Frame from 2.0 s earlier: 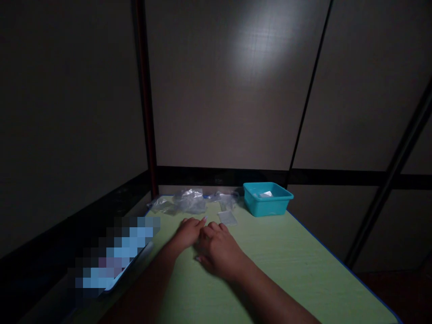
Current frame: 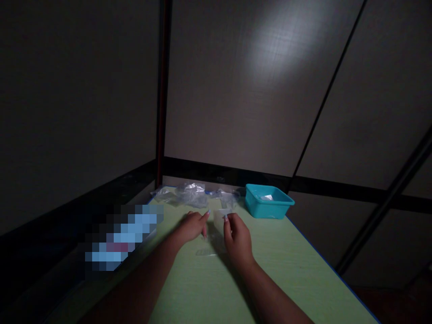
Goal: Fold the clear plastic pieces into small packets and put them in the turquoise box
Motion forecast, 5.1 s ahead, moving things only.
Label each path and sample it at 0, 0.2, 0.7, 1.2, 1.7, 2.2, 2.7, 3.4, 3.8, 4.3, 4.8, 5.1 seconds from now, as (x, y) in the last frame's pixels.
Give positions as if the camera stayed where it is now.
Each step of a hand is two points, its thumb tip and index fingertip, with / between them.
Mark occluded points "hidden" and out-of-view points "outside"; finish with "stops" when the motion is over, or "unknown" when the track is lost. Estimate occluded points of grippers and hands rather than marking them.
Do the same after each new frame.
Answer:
clear plastic bag: (213, 237) (214, 236) (214, 237) (216, 238) (216, 239) (216, 239) (215, 240) (216, 241) (215, 243) (214, 249) (211, 251) (212, 253)
left hand: (210, 212)/(206, 233) (212, 229)/(206, 229) (209, 238)/(207, 234) (211, 244)/(210, 237) (208, 229)/(210, 227) (210, 232)/(209, 219) (213, 236)/(211, 221) (214, 241)/(210, 219) (211, 250)/(208, 220) (210, 249)/(208, 218) (200, 245)/(205, 217) (211, 214)/(214, 208)
right hand: (227, 220)/(224, 224) (229, 220)/(226, 223) (228, 220)/(225, 223) (229, 220)/(225, 223) (227, 220)/(225, 225) (228, 220)/(225, 224) (226, 221)/(224, 225) (227, 220)/(224, 225) (224, 222)/(222, 226) (226, 220)/(222, 224) (207, 250)/(202, 232) (204, 255)/(200, 234)

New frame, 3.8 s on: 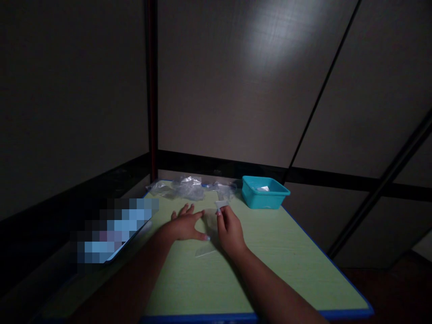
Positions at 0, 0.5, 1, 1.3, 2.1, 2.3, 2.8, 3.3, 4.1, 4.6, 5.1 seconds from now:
clear plastic bag: (211, 234) (210, 239) (207, 242) (207, 243) (201, 243) (204, 240) (217, 235) (220, 237) (210, 235) (216, 235) (217, 236)
left hand: (207, 241)/(204, 212) (206, 240)/(204, 210) (196, 236)/(201, 209) (206, 205)/(210, 200) (201, 196)/(209, 191) (205, 199)/(211, 194) (217, 219)/(214, 203) (224, 226)/(222, 209) (235, 233)/(231, 214) (233, 231)/(228, 213) (226, 234)/(218, 218)
right hand: (219, 213)/(217, 218) (221, 211)/(217, 216) (202, 241)/(197, 223) (199, 245)/(196, 226) (210, 235)/(204, 217) (207, 237)/(202, 221) (225, 218)/(224, 204) (224, 224)/(224, 206) (222, 222)/(226, 206) (224, 224)/(225, 207) (224, 229)/(226, 207)

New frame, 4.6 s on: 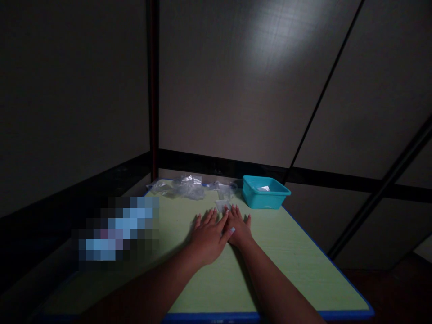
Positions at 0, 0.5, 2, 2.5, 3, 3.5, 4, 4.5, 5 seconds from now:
clear plastic bag: (216, 234) (218, 236) (217, 231) (219, 231) (216, 230) (216, 228) (216, 221) stops
left hand: (233, 230)/(229, 213) (227, 233)/(218, 218) (222, 225)/(218, 208) (220, 237)/(223, 220) (220, 236)/(220, 220) (221, 243)/(221, 216) (213, 227)/(219, 217) (219, 223)/(223, 221) (218, 218)/(223, 219)
right hand: (224, 223)/(226, 207) (225, 228)/(227, 207) (239, 202)/(234, 201) (242, 202)/(235, 205) (237, 202)/(231, 203) (229, 203)/(222, 206) (231, 205)/(225, 207) (225, 214)/(223, 215) (232, 205)/(232, 208)

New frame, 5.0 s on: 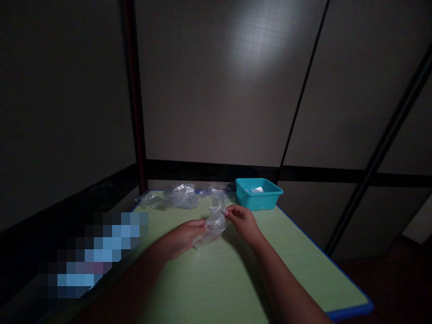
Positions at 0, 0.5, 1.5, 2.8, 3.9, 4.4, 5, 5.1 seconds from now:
clear plastic bag: (211, 228) (212, 228) (211, 243) (215, 240) stops
left hand: (210, 228)/(216, 227) (207, 223)/(209, 223) (210, 241)/(216, 226) (211, 241)/(218, 231) (207, 235)/(215, 227) (203, 241)/(215, 227) (208, 237)/(217, 230) (209, 236)/(219, 231)
right hand: (224, 211)/(224, 215) (226, 213)/(229, 219) (223, 244)/(220, 241) (222, 243)/(235, 248) (220, 252)/(219, 251) (221, 249)/(217, 247) (221, 250)/(218, 246) (222, 250)/(220, 250)

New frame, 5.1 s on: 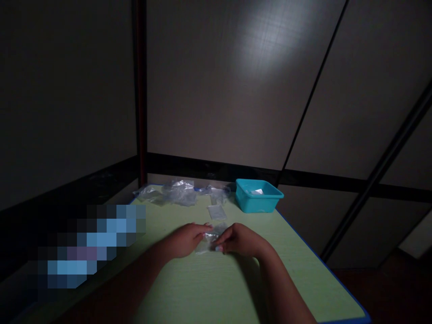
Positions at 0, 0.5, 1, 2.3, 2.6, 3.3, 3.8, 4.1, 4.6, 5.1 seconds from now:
left hand: (206, 236)/(216, 231) (207, 236)/(217, 230) (205, 236)/(215, 230) (206, 236)/(211, 241) (206, 236)/(209, 242) (206, 236)/(211, 240) (206, 236)/(209, 242) (202, 238)/(213, 237) (207, 238)/(210, 244) (205, 242)/(214, 240)
right hand: (218, 251)/(217, 250) (223, 234)/(221, 231) (232, 230)/(229, 232) (213, 241)/(214, 237) (212, 243)/(213, 238) (215, 238)/(213, 237) (212, 241)/(212, 237) (214, 238)/(212, 238) (211, 239)/(210, 237) (215, 240)/(210, 238)

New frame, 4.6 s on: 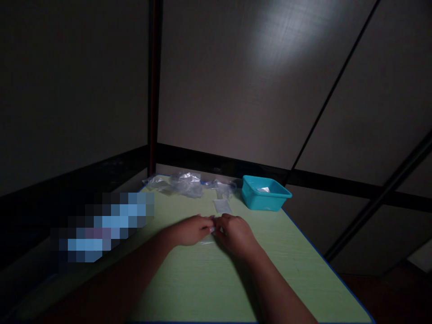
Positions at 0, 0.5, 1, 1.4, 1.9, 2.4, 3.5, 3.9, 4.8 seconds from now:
clear plastic bag: (211, 233) (211, 233) (213, 235) (214, 233) (214, 232) (213, 230) (222, 228) stops
left hand: (214, 230)/(216, 236) (211, 234)/(220, 232) (209, 232)/(224, 233) (209, 231)/(224, 225) (205, 231)/(223, 222) (203, 226)/(222, 219) (216, 237)/(226, 227) (219, 236)/(228, 227) (216, 233)/(228, 228)
right hand: (218, 231)/(216, 229) (221, 233)/(216, 231) (223, 235)/(222, 231) (228, 234)/(224, 231) (229, 234)/(226, 231) (225, 237)/(225, 233) (236, 223)/(233, 217) (241, 217)/(238, 210) unknown

